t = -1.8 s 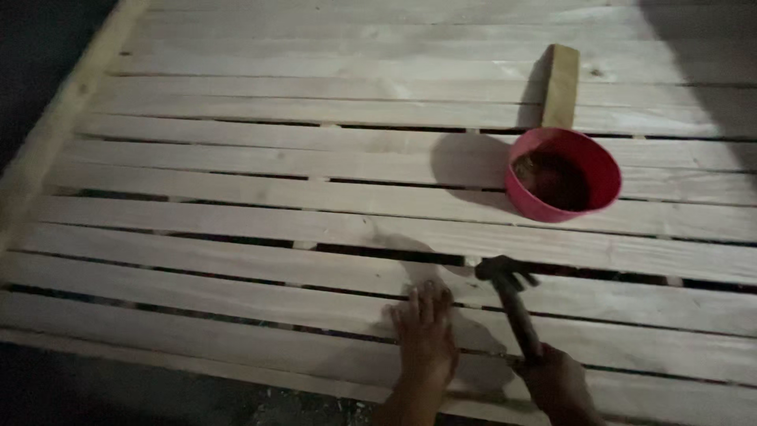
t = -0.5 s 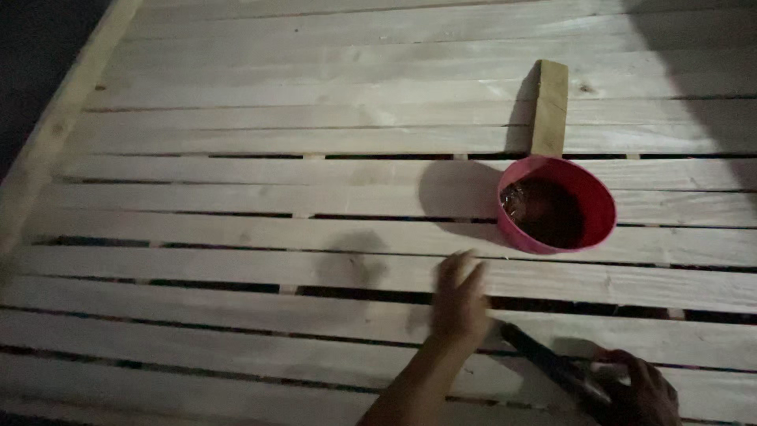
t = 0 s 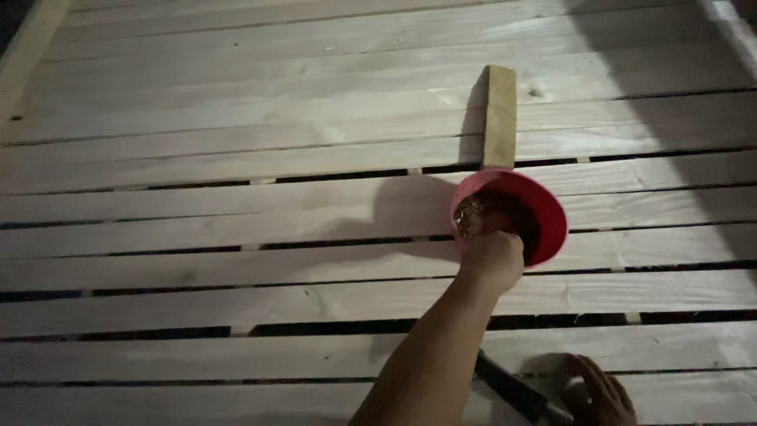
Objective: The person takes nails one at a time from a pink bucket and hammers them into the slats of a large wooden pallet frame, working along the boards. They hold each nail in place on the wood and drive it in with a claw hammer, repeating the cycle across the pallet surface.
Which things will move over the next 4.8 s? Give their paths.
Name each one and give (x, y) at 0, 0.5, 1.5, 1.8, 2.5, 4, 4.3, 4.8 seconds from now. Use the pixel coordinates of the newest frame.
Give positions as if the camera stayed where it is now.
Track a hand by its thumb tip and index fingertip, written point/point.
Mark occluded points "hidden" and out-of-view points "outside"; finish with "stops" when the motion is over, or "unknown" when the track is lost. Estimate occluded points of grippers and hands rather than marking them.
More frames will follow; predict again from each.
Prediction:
claw hammer: (520, 396) (562, 402) (533, 358) (529, 350) (505, 350) (478, 308) (478, 309) (542, 272)
pink bucket: (509, 218) (496, 236) (496, 226) (496, 226) (496, 226) (496, 226) (496, 226) (537, 188)
small metal nail: hidden hidden hidden hidden (401, 290) (431, 282) stops
left hand: (510, 254)/(513, 256) (492, 261)/(498, 259) (487, 237)/(491, 222) (472, 237)/(470, 218) (402, 287)/(402, 280) (432, 275)/(431, 276) (434, 271)/(430, 274) (426, 288)/(418, 263)
right hand: (563, 377)/(567, 343) (593, 401)/(593, 372) (565, 377)/(577, 371) (566, 374)/(578, 370) (525, 396)/(537, 397) (480, 360)/(501, 360) (483, 359)/(502, 355) (531, 323)/(546, 334)

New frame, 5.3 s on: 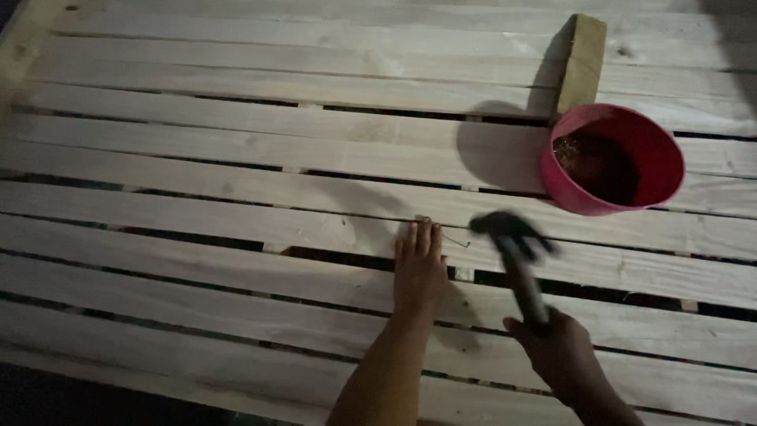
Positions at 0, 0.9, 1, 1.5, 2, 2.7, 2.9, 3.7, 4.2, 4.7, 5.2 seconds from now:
claw hammer: (519, 270) (519, 250) (528, 244) (530, 264) (537, 264) (534, 270) (537, 269) (533, 281) (539, 278) (529, 285) (532, 288)
left hand: (444, 255)/(435, 223) (442, 249)/(432, 222) (450, 253)/(447, 234) (453, 263)/(460, 233) (444, 266)/(457, 235) (439, 251)/(437, 204) (432, 245)/(434, 206) (432, 233)/(435, 222) (432, 230)/(436, 221) (436, 251)/(439, 223) (442, 238)/(440, 225)
right hand: (505, 320)/(519, 326) (521, 307)/(542, 317) (527, 304)/(546, 312) (529, 323)/(547, 329) (539, 321)/(557, 329) (529, 326)/(544, 338) (533, 329)/(549, 335) (528, 336)/(545, 347) (525, 330)/(543, 338) (526, 340)/(536, 345) (529, 339)/(541, 346)

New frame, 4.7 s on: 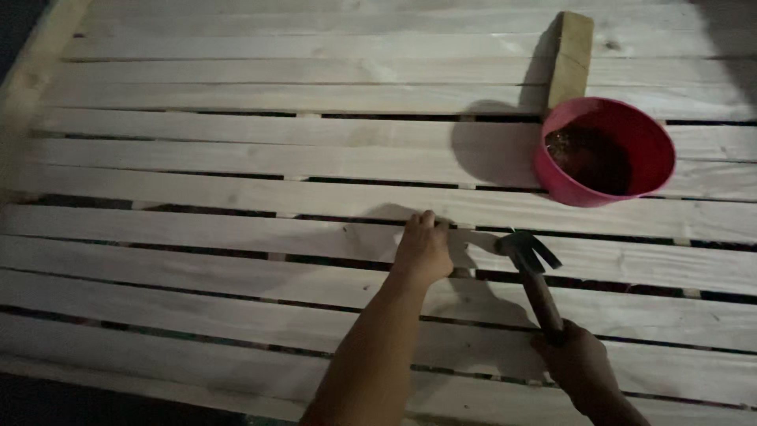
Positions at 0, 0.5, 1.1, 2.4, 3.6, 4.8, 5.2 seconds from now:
claw hammer: (533, 282) (537, 284) (538, 274) (542, 238) (551, 253) (549, 212) (538, 255)
left hand: (439, 252)/(441, 224) (444, 239)/(442, 226) (441, 237)/(442, 229) (443, 212)/(444, 197) (442, 206)/(447, 204) (441, 207)/(445, 204) (436, 228)/(439, 220)
right hand: (533, 337)/(544, 342) (536, 336)/(549, 342) (528, 330)/(544, 331) (535, 302)/(548, 310) (545, 309)/(556, 314) (535, 287)/(551, 298) (530, 311)/(547, 308)

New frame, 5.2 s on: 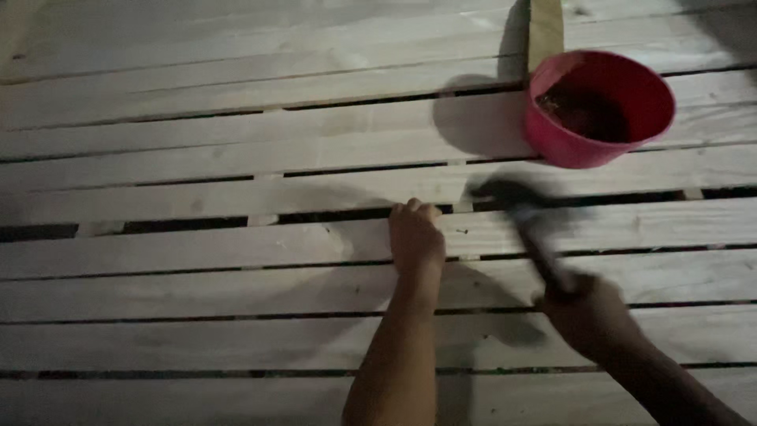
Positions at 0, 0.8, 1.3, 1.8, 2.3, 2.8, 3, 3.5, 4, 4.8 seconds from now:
claw hammer: (536, 239) (512, 247) (501, 266) (516, 210) (514, 222) (522, 187) (516, 189) (516, 207) (537, 228) (535, 201)
pink bucket: (598, 109) (598, 109) (598, 109) (597, 139) (602, 156) (603, 92) (604, 82) (609, 66) stops
left hand: (426, 225)/(428, 217) (430, 262)/(432, 223) (453, 203)/(455, 168) (598, 198)/(595, 198) (588, 206)/(584, 202) (590, 159)/(592, 161) (592, 152)/(598, 142) (596, 126)/(591, 119) (583, 120)/(578, 119) (442, 195)/(431, 190)
right hand: (537, 299)/(553, 295) (524, 287)/(536, 293) (514, 303)/(522, 301) (529, 270)/(537, 270) (528, 294)/(534, 289) (564, 236)/(576, 233) (545, 250)/(552, 240) (531, 258)/(546, 262) (528, 245)/(535, 256) (535, 243)/(542, 242)

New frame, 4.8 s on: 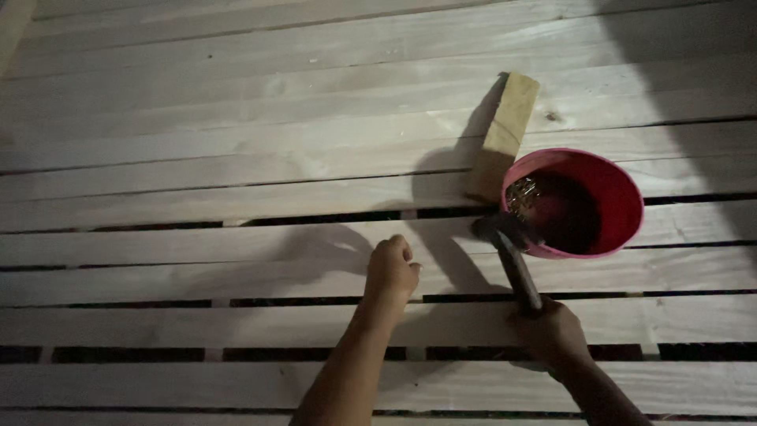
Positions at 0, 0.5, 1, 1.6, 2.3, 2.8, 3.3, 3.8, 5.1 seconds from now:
claw hammer: (515, 265) (519, 270) (524, 287) (530, 336) (522, 373) (534, 339) (519, 343) (511, 335) (506, 333)
small metal nail: (414, 265) (423, 264) (421, 278) (417, 297) (420, 304) (422, 312) (423, 311) (429, 310) (428, 316)
left hand: (419, 263)/(407, 259) (391, 259)/(392, 258) (424, 255)/(426, 252) (419, 294)/(419, 285) (422, 299)/(418, 297) (426, 309)/(423, 303) (425, 309)/(424, 300) (431, 302)/(428, 308) (398, 300)/(399, 289)
right hand: (512, 313)/(521, 307) (518, 315)/(527, 317) (534, 343)/(541, 346) (544, 392)/(550, 378) (575, 400)/(572, 389) (540, 403)/(549, 392) (526, 398)/(538, 373) (516, 390)/(529, 364) (508, 385)/(522, 376)

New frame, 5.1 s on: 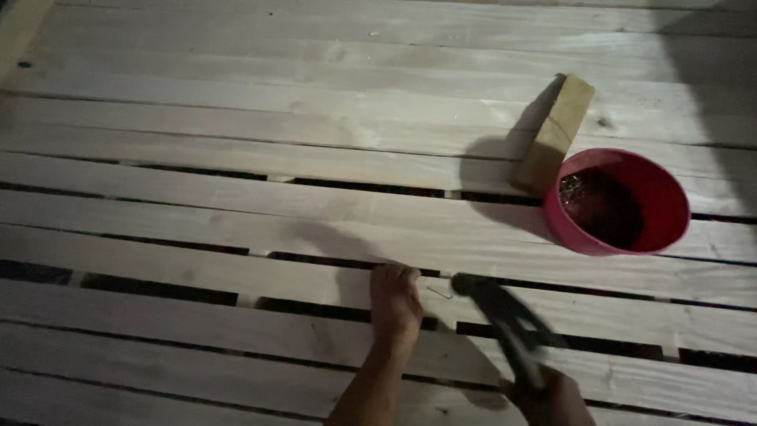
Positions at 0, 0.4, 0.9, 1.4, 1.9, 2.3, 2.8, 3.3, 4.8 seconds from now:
claw hammer: (510, 333) (520, 317) (519, 328) (510, 335) (509, 338) (508, 331) (517, 329) (522, 336) (505, 324)
left hand: (412, 285)/(416, 275) (412, 297)/(416, 279) (417, 283)/(408, 287) (417, 283)/(405, 279) (419, 276)/(406, 270) (418, 275)/(405, 261) (418, 285)/(403, 265) stops
right hand: (506, 382)/(520, 375) (515, 369)/(525, 361) (513, 383)/(529, 371) (521, 384)/(534, 371) (521, 386)/(533, 370) (518, 383)/(527, 366) (519, 382)/(530, 379) (524, 391)/(539, 390) (512, 379)/(517, 377)

